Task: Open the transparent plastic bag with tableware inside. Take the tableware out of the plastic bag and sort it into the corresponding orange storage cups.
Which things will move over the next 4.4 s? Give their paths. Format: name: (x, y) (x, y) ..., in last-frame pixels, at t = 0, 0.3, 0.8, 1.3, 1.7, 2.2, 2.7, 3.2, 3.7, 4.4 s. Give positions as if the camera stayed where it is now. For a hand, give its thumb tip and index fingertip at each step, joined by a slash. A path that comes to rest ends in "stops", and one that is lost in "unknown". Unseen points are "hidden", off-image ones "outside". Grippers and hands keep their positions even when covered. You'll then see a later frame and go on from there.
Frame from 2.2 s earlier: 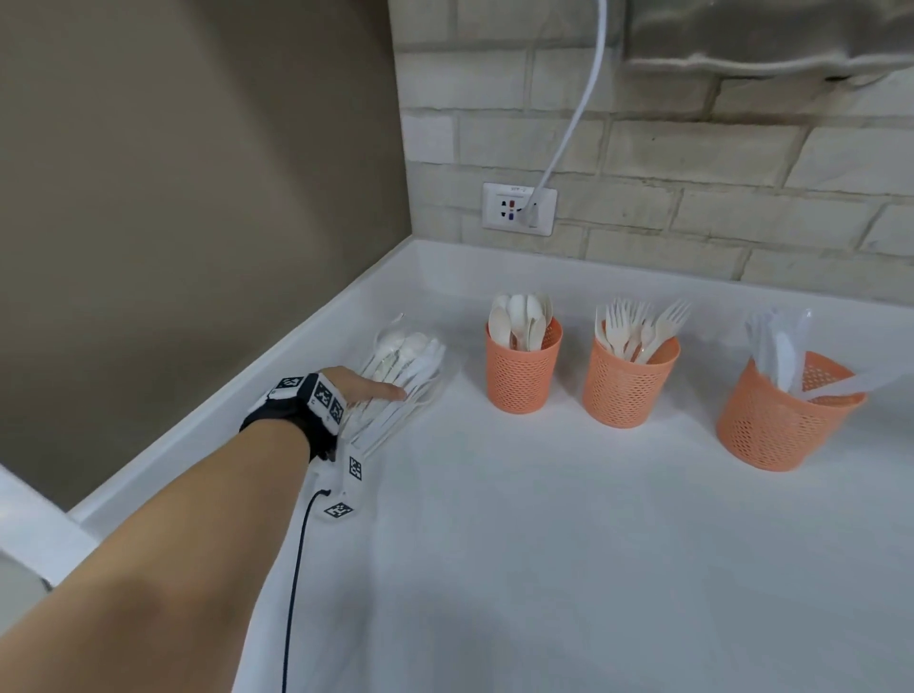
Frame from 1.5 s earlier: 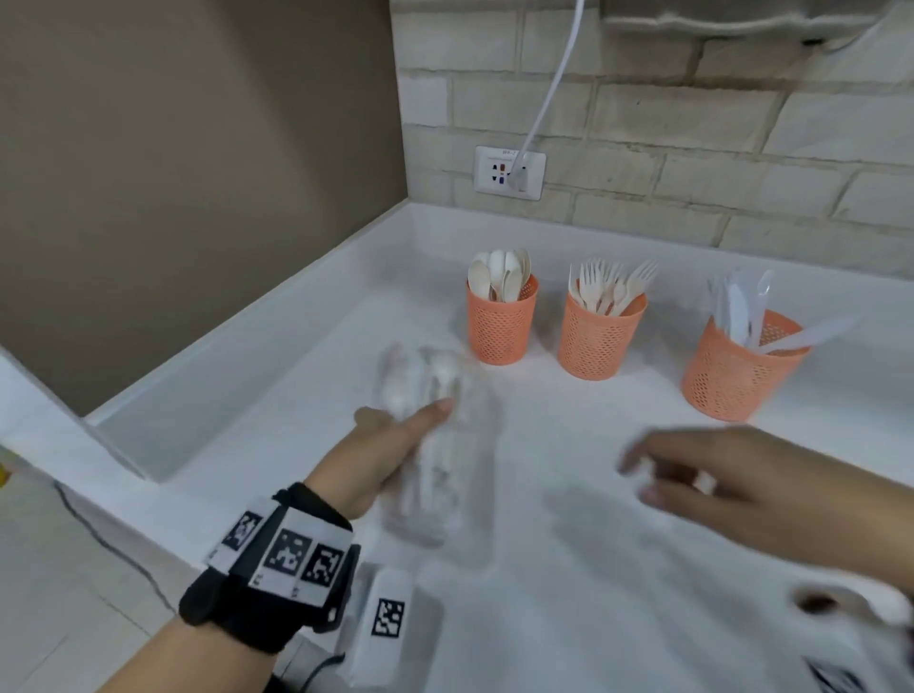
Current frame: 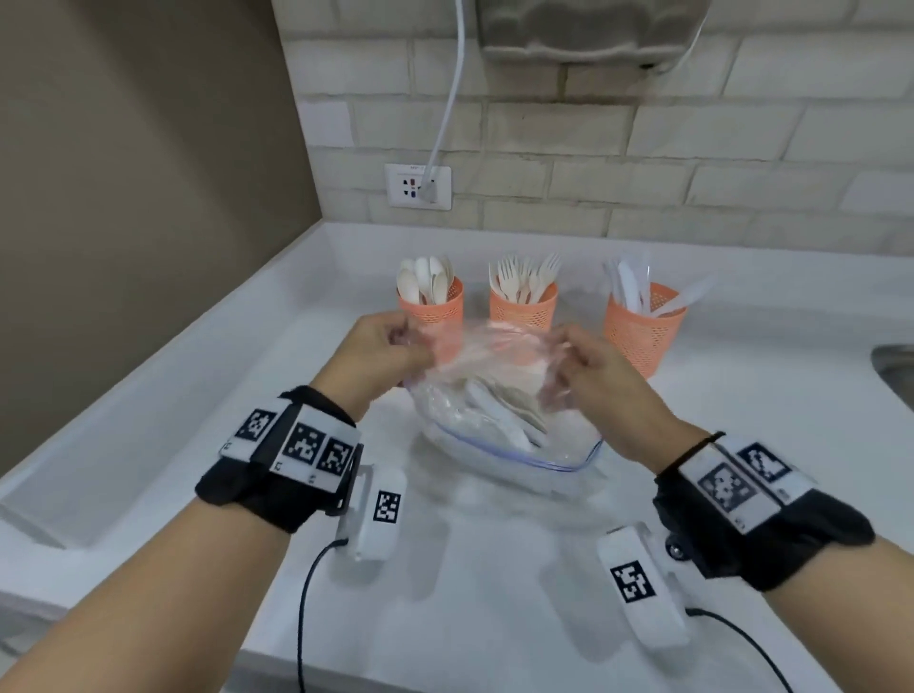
clear zip plastic bag: (503, 417) (510, 442) (512, 428) (519, 438) (498, 437) (495, 441) (471, 441) (473, 439) (499, 451) (519, 438)
bunch of mixed white plastic cutlery: hidden hidden hidden hidden (492, 405) (490, 404) (474, 419) (468, 415) (529, 339) (536, 302)
left hand: (436, 356)/(431, 343) (414, 391)/(421, 385) (463, 422)/(452, 427) (509, 382)/(509, 384) (451, 445)/(468, 368) (437, 429)/(470, 365) (412, 432)/(449, 372) (411, 429)/(441, 378) (525, 445)/(500, 375) (535, 316)/(547, 319)
right hand: (558, 354)/(536, 353) (580, 427)/(583, 417) (588, 393)/(596, 387) (522, 403)/(521, 408) (519, 456)/(518, 393) (508, 444)/(514, 409) (498, 443)/(473, 405) (497, 439)/(482, 404) (511, 352)/(507, 333) (514, 298)/(500, 292)

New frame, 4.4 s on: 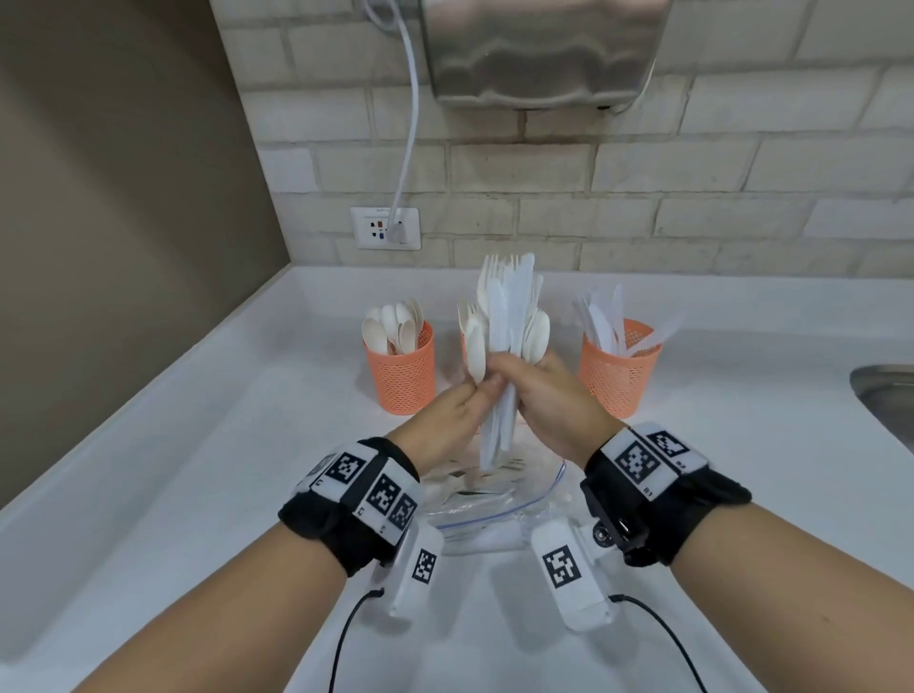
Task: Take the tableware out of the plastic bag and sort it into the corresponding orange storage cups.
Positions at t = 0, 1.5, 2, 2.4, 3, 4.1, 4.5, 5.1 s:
bunch of mixed white plastic cutlery: (503, 354) (448, 370) (464, 368) (464, 361) (453, 352) (415, 361) (400, 357) (412, 367)
pair of white plastic knives: hidden (486, 366) (516, 364) (604, 301) (605, 329) hidden hidden hidden
small bunch of white plastic forks: hidden hidden hidden hidden hidden (479, 340) (493, 335) (495, 324)
left hand: (502, 371)/(516, 369) (488, 376)/(491, 358) (494, 357)/(503, 350) (495, 354)/(499, 358) (493, 340)/(492, 339) (439, 336)/(453, 340) (431, 335)/(431, 341) (443, 360)/(455, 353)
right hand: (478, 354)/(465, 346) (464, 335)/(472, 343) (511, 342)/(491, 336) (603, 262)/(596, 264) (610, 283)/(610, 289) (477, 307)/(467, 310) (454, 315)/(468, 316) (460, 319)/(468, 330)

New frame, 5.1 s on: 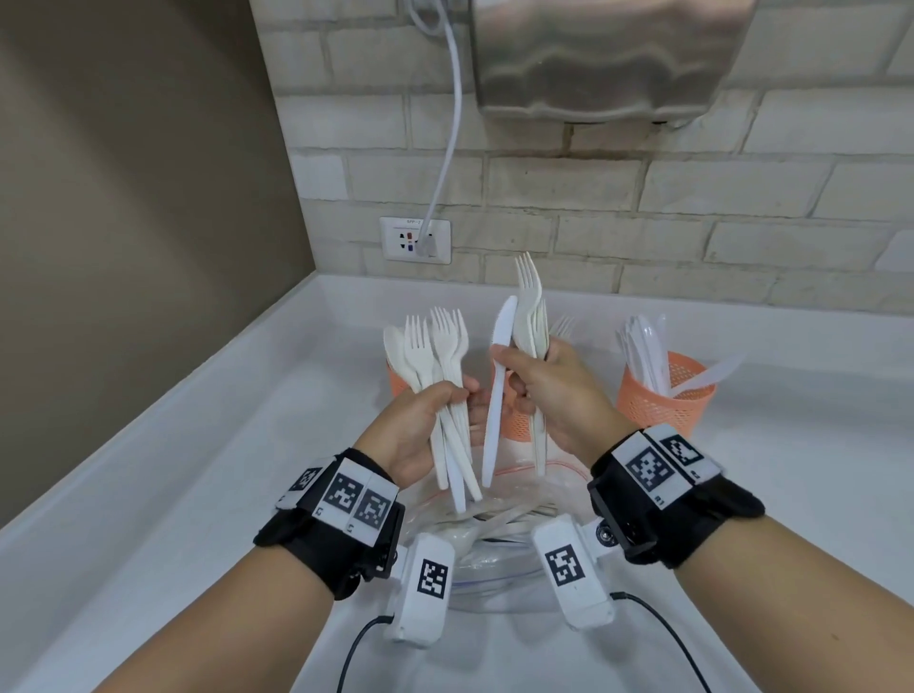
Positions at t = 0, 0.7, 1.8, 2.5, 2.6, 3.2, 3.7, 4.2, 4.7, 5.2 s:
bunch of mixed white plastic cutlery: (440, 400) (488, 391) (445, 383) (465, 380) (482, 388) (471, 400) (407, 367) (401, 349) (419, 366) (438, 379)
small bunch of white plastic forks: (534, 357) (684, 356) (571, 417) (739, 314) (728, 322) (594, 356) (473, 369) (520, 305) (539, 327) hidden
white plastic knife: (497, 389) (653, 358) hidden hidden hidden hidden hidden hidden hidden hidden
white plastic knife: hidden hidden (520, 425) (711, 298) (705, 310) hidden hidden hidden hidden hidden
left hand: (473, 394)/(487, 387) (516, 367)/(531, 361) (461, 358)/(467, 356) (486, 350)/(496, 344) (502, 357)/(520, 348) (503, 377)/(522, 371) (444, 332)/(458, 353) (412, 316)/(438, 320) (453, 353)/(461, 362) (476, 371)/(493, 365)
right hand: (494, 349)/(503, 363) (658, 372)/(668, 373) (568, 452)/(580, 452) (703, 333)/(705, 346) (702, 342)/(705, 361) (549, 347)/(543, 367) (432, 363)/(427, 391) (486, 271)/(493, 313) (519, 300)/(520, 296) (444, 298)/(441, 324)

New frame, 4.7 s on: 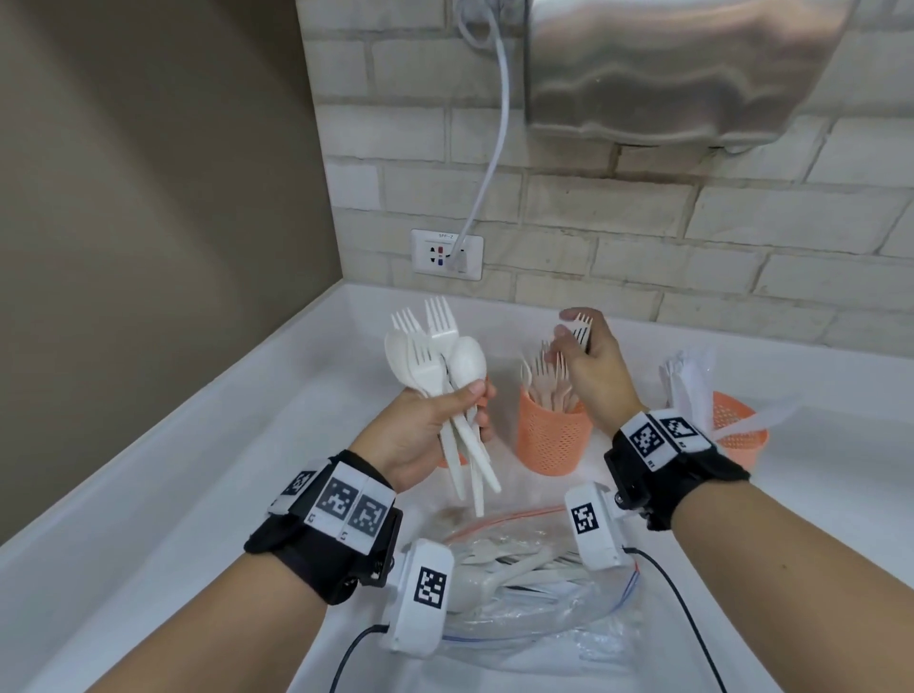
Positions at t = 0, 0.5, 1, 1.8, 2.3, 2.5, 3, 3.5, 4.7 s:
bunch of mixed white plastic cutlery: (448, 396) (468, 412) (451, 431) (449, 433) (414, 422) (412, 407) (387, 359) hidden hidden
white plastic fork: hidden (488, 368) (543, 297) hidden hidden hidden hidden hidden hidden
pair of white plastic forks: hidden hidden hidden (498, 365) (608, 298) (595, 320) (562, 382) hidden hidden
left hand: (486, 384)/(494, 395) (509, 405)/(528, 401) (499, 438)/(502, 443) (496, 418)/(491, 428) (452, 391)/(454, 402) (445, 376)/(443, 388) (413, 315)/(408, 333) unknown
right hand: (556, 327)/(556, 323) (479, 325)/(474, 352) (496, 265)/(500, 249) (446, 392)/(460, 387) (606, 263)/(619, 250) (573, 299)/(587, 272) (571, 342)/(555, 352) unknown

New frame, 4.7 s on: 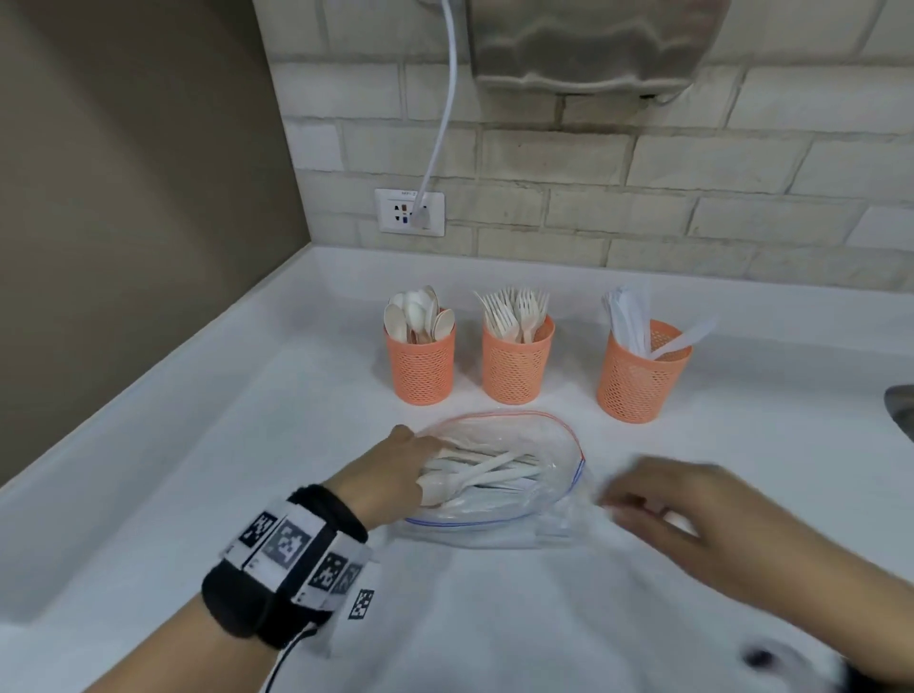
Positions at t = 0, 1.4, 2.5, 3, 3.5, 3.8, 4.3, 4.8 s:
clear zip plastic bag: hidden (444, 488) (445, 489) (482, 509) stops
thick bunch of mixed white plastic cutlery: (483, 474) (443, 451) (478, 400) (503, 379) (463, 388) (437, 368) stops

